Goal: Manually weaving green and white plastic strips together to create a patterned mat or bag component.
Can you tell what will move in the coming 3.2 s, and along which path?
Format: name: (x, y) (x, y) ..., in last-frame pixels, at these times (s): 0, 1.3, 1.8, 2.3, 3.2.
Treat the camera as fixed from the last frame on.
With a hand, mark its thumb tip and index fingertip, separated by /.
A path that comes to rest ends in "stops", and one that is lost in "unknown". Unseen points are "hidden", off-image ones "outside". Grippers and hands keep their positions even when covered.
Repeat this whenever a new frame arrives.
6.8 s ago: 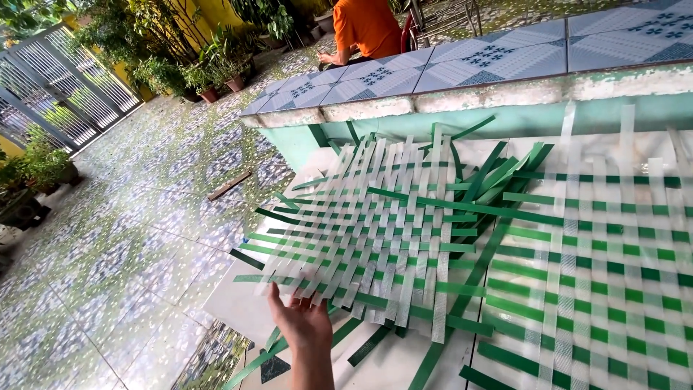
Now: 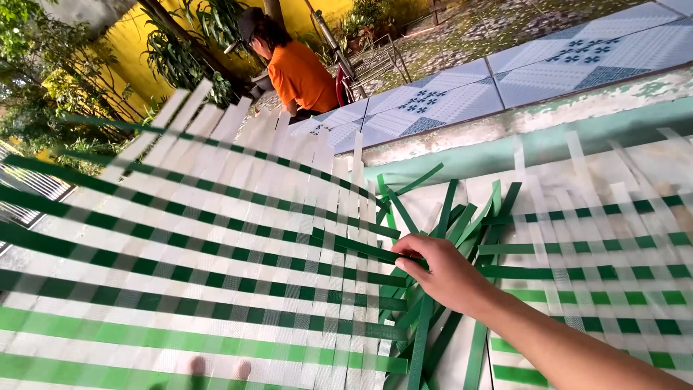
green and white woven mat: hidden hidden hidden (282, 340) (267, 342)
long green plastic strip: (482, 271) (467, 283) (457, 282) (450, 282) (457, 285)
right hand: (401, 261)/(391, 255) (396, 289)/(395, 283) (374, 269)/(398, 285) (361, 267)/(405, 278) (366, 285)/(402, 292)

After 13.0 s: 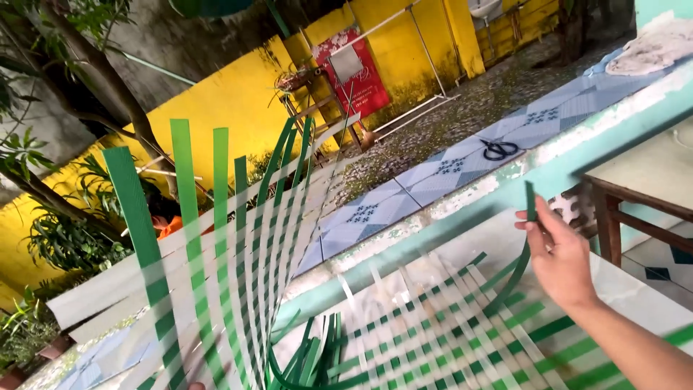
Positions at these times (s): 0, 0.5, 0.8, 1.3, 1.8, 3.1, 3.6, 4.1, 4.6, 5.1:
green and white woven mat: hidden hidden hidden (304, 244) (297, 244) (312, 232) (336, 234) (346, 238) (334, 239) (330, 238)
long green plastic strip: (511, 282) (499, 298) (495, 302) (493, 301) (492, 304) (486, 306) (495, 288) (493, 294) (492, 306) (491, 303)
right hand: (531, 228)/(534, 195) (488, 243)/(465, 211) (481, 242)/(448, 227) (467, 243)/(451, 229) (461, 257)/(445, 226) (457, 260)/(438, 227) (451, 238)/(454, 169) (438, 241)/(428, 186) (472, 237)/(459, 222) (469, 238)/(453, 224)

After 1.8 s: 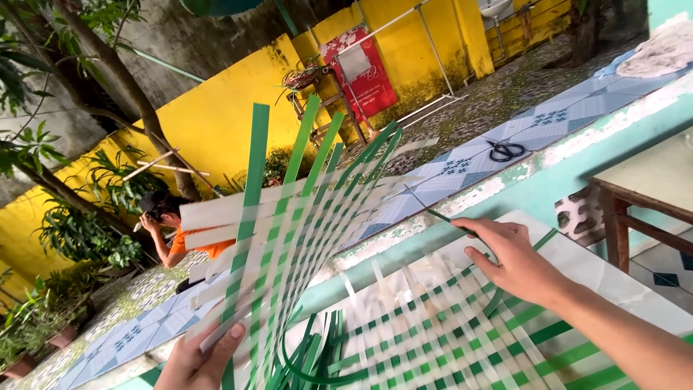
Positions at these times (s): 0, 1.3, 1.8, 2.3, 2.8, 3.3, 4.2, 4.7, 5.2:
green and white woven mat: (303, 238) (318, 227) (341, 229) (351, 233) (339, 233) (335, 232) (383, 249) (394, 253) (394, 258)
long green plastic strip: (495, 301) (489, 304) (498, 285) (496, 291) (495, 304) (494, 300) (494, 303) (500, 307) (500, 312)
left hand: (241, 328)/(254, 316) (253, 327)/(261, 294) (271, 326)/(283, 292) (273, 328)/(293, 315) (270, 311)/(292, 300) (270, 310)/(294, 302) (318, 325)/(337, 290) (318, 338)/(362, 290) (320, 322)/(363, 286)
right hand: (465, 254)/(450, 223) (461, 257)/(443, 225) (455, 235)/(460, 166) (443, 238)/(434, 184) (476, 234)/(464, 220) (474, 236)/(458, 221) (458, 234)/(450, 234) (460, 231)/(465, 238) (465, 231)/(472, 248)

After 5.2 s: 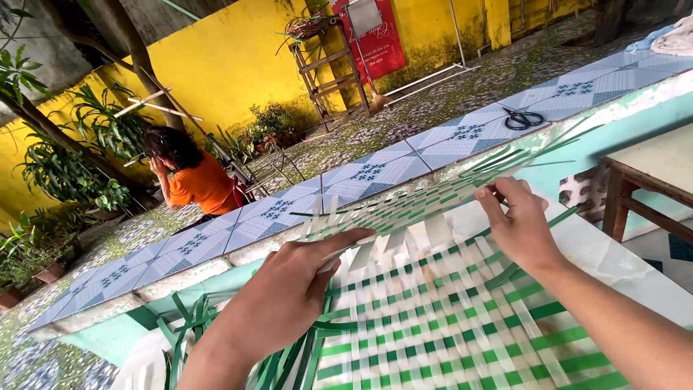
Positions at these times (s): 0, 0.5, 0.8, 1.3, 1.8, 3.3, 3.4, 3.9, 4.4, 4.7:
green and white woven mat: (412, 206) (417, 210) (424, 204) (411, 253) (408, 277) (406, 291) stops
left hand: (326, 265)/(374, 233) (317, 273)/(378, 237) (326, 261)/(381, 233) (300, 339)/(396, 291) outside/(406, 339) outside/(398, 365) outside/(400, 365) outside/(394, 367) outside/(395, 379) outside/(396, 382)
right hand: (480, 192)/(484, 210) (498, 215)/(497, 223) (496, 206)/(492, 208) (505, 226)/(494, 208) (516, 244)/(500, 228) (548, 263)/(514, 244) (549, 262)/(525, 253) (550, 254)/(527, 246) (527, 253)/(558, 251) (554, 260)/(525, 251)

